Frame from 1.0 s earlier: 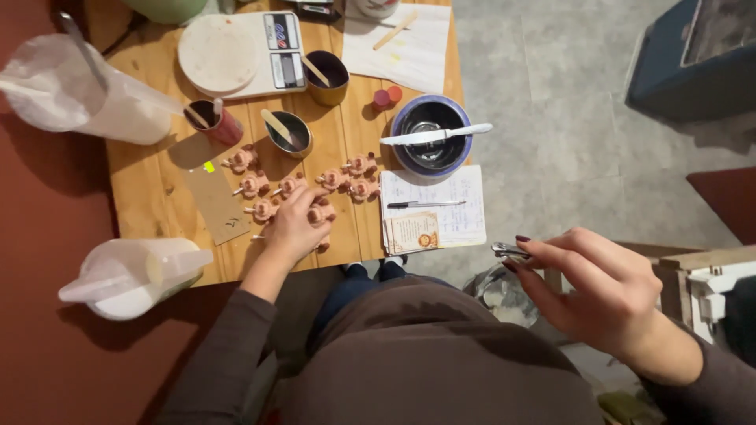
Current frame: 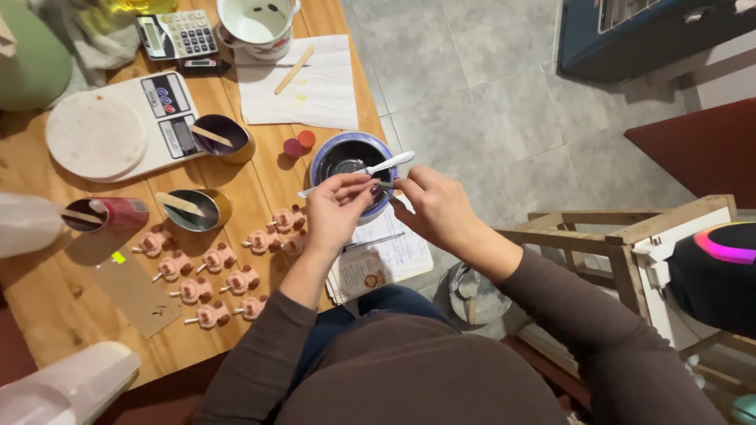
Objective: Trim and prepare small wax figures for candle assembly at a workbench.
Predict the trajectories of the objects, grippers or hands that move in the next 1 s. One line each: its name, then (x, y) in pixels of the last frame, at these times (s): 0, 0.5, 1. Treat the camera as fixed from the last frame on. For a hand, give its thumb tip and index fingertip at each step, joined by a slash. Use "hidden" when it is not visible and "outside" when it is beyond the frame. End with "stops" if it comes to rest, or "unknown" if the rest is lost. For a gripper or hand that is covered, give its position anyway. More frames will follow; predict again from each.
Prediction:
right hand: (398, 204)/(398, 187) (398, 194)/(397, 176) (399, 193)/(396, 168)

